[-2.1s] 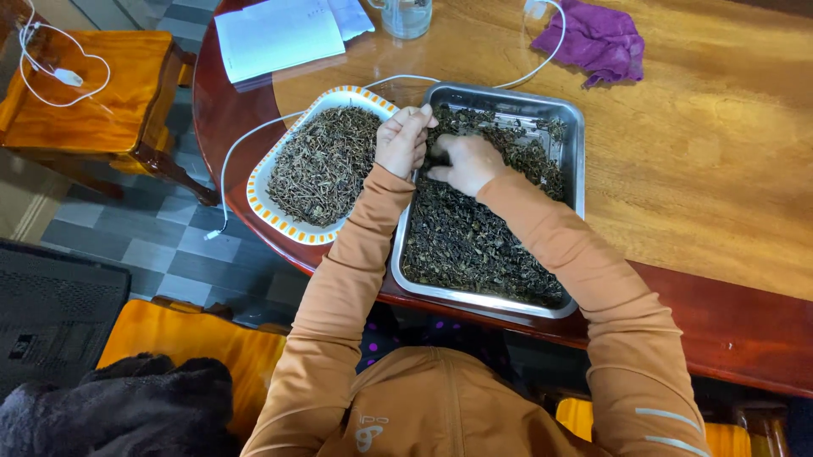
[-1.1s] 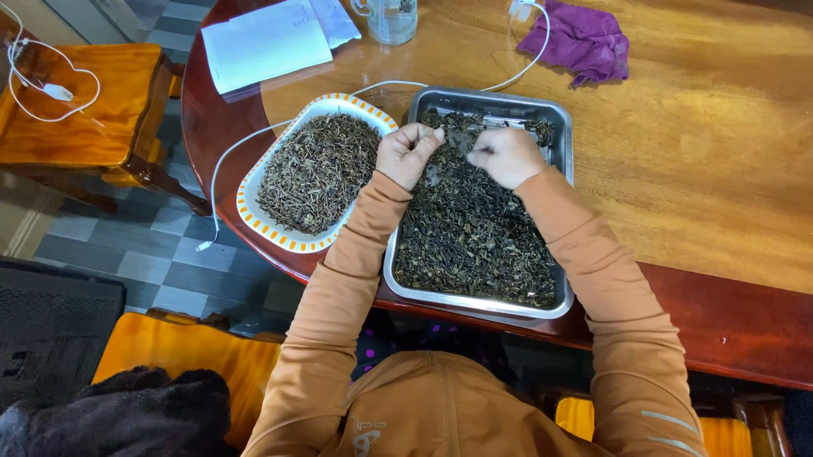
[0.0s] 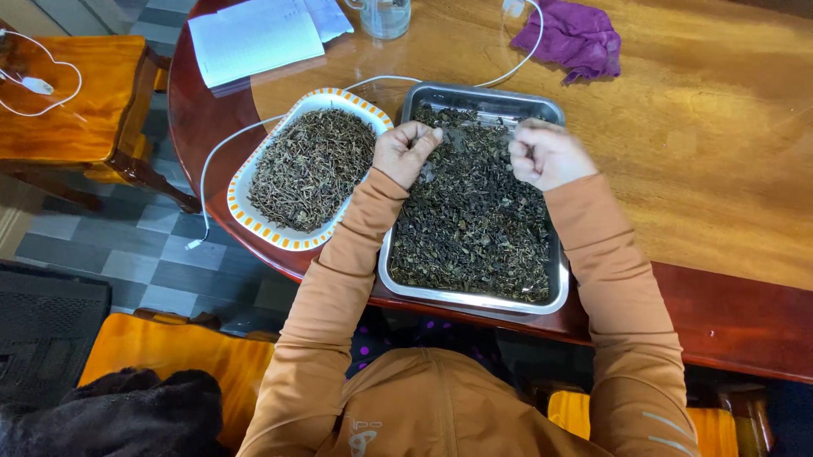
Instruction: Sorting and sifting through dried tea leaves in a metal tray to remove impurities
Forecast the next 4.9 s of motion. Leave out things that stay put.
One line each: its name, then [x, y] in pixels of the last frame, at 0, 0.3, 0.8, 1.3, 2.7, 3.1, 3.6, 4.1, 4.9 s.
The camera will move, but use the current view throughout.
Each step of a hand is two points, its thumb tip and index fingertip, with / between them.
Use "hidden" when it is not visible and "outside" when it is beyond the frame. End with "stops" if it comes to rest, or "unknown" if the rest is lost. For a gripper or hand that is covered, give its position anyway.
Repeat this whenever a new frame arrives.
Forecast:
left hand: [440, 132]/[437, 143] [439, 133]/[437, 143] [441, 134]/[439, 143] [441, 135]/[438, 145] [425, 124]/[427, 136] [428, 125]/[431, 132] [452, 133]/[465, 147] [425, 124]/[455, 128] [375, 121]/[376, 105]
right hand: [515, 136]/[515, 136] [488, 156]/[486, 151] [504, 146]/[503, 143] [495, 167]/[484, 169] [439, 186]/[431, 181] [494, 144]/[490, 140] [529, 85]/[473, 104] [515, 158]/[478, 95] [519, 121]/[522, 142]

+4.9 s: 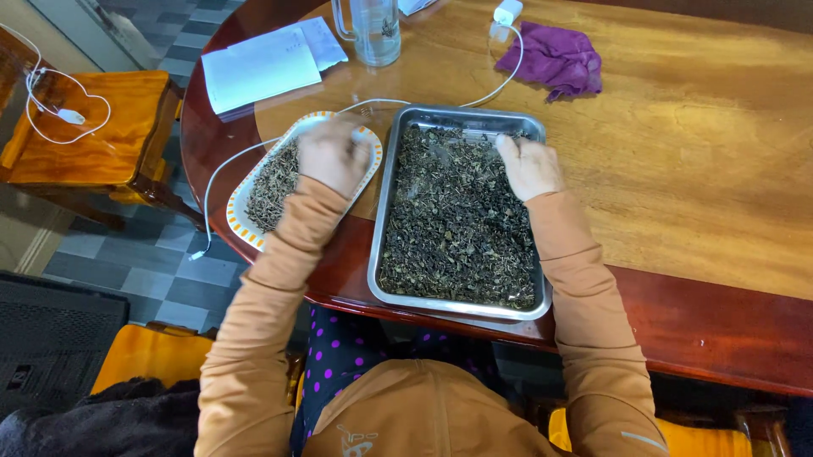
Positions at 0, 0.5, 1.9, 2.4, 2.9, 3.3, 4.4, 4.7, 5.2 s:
left hand: [366, 139]/[366, 125] [430, 173]/[437, 161] [429, 195]/[431, 184] [437, 184]/[437, 178] [437, 178]/[434, 178] [433, 152]/[433, 158] [439, 162]/[441, 153] stops
right hand: [503, 136]/[509, 156] [490, 172]/[492, 166] [496, 156]/[493, 143] [507, 143]/[508, 135] [495, 162]/[484, 162] [482, 159]/[478, 151] [485, 160]/[487, 157] [482, 165]/[481, 155] [477, 174]/[476, 173]

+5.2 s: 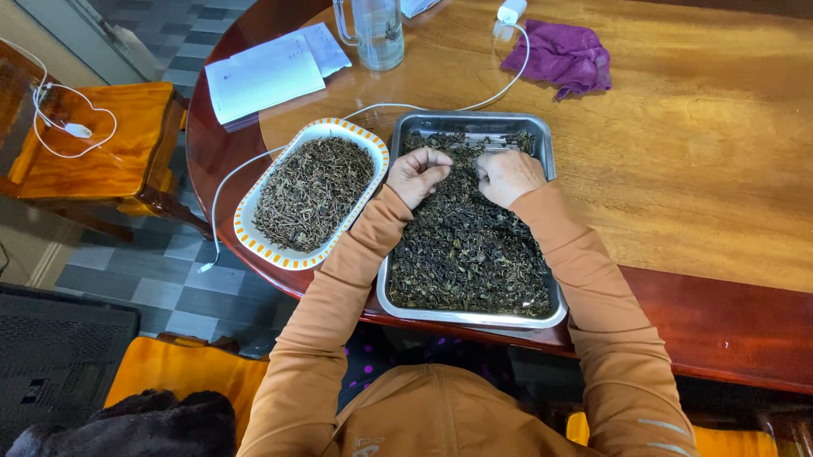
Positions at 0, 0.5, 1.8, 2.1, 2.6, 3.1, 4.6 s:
left hand: [448, 170]/[449, 162] [454, 177]/[454, 169] [458, 206]/[462, 204] [458, 205]/[461, 202] [459, 215]/[460, 210] [454, 198]/[456, 196] [444, 191]/[447, 188]
right hand: [484, 179]/[483, 178] [487, 166]/[484, 164] [484, 172]/[481, 171] [478, 173]/[478, 172] [489, 160]/[492, 154] [494, 157]/[495, 151] [492, 150]/[492, 141]

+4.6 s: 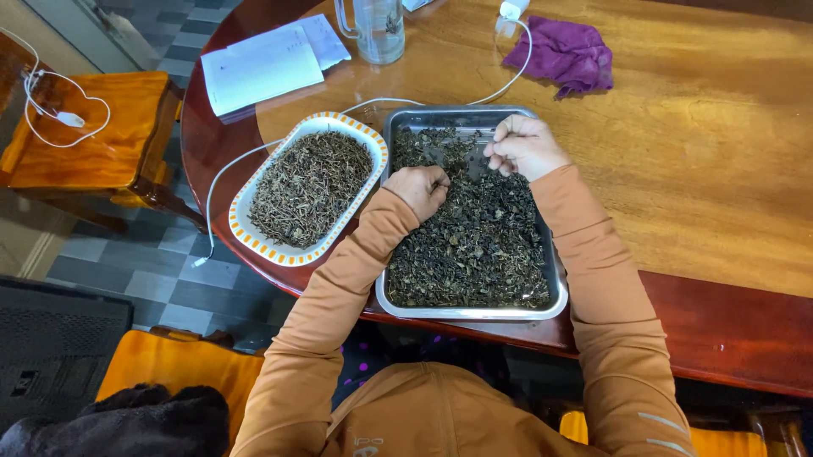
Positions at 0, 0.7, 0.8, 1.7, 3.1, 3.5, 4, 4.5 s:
left hand: [445, 188]/[447, 185] [445, 185]/[448, 183] [445, 185]/[448, 182] [447, 182]/[450, 181] [427, 150]/[428, 141] stops
right hand: [494, 147]/[494, 138] [485, 179]/[481, 172] [486, 180]/[482, 174] [471, 151]/[472, 154] [474, 157]/[464, 145] [493, 159]/[487, 152] [491, 159]/[494, 151] [477, 148]/[480, 152]

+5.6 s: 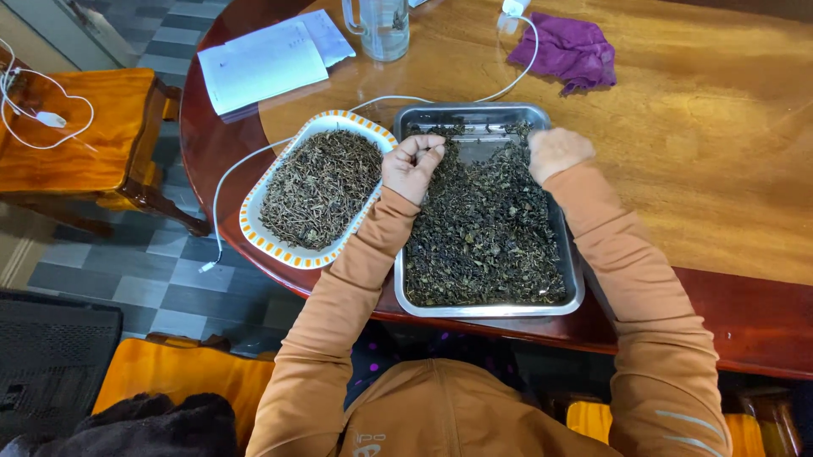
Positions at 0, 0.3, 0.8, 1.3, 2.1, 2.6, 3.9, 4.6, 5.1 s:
left hand: [441, 148]/[442, 138] [442, 148]/[443, 139] [444, 149]/[445, 139] [443, 149]/[444, 139] [465, 183]/[461, 186] [381, 148]/[378, 134] [440, 152]/[452, 142] [464, 187]/[482, 186] [442, 162]/[457, 165]
right hand: [537, 154]/[538, 154] [488, 178]/[488, 172] [521, 175]/[516, 173] [521, 166]/[520, 171] [363, 81]/[352, 97] [530, 144]/[530, 154] [456, 221]/[457, 217] [519, 144]/[518, 138] [487, 178]/[484, 168]

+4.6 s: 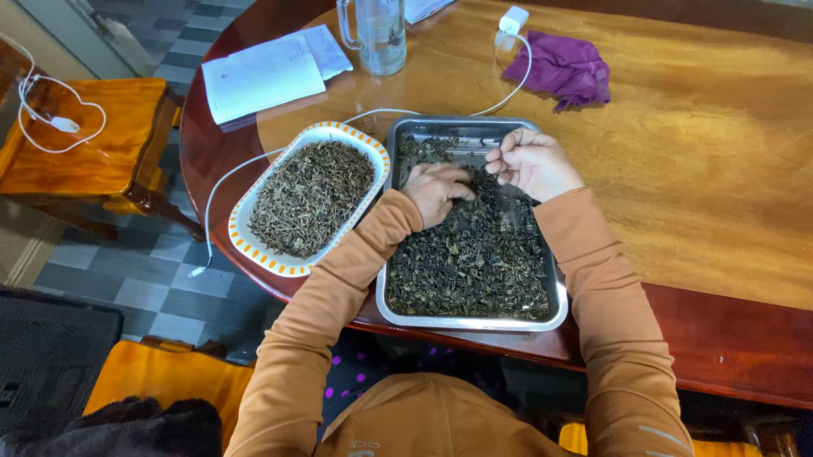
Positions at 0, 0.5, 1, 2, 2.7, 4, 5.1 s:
left hand: [451, 197]/[469, 196] [430, 172]/[445, 175] [458, 180]/[457, 178] [448, 141]/[449, 142] [454, 146]/[457, 137] [461, 182]/[464, 173] [457, 194]/[453, 193]
right hand: [504, 155]/[502, 150] [474, 188]/[471, 178] [488, 182]/[484, 174] [476, 156]/[478, 153] [475, 157]/[476, 156] [480, 170]/[479, 164] [478, 190]/[478, 182]

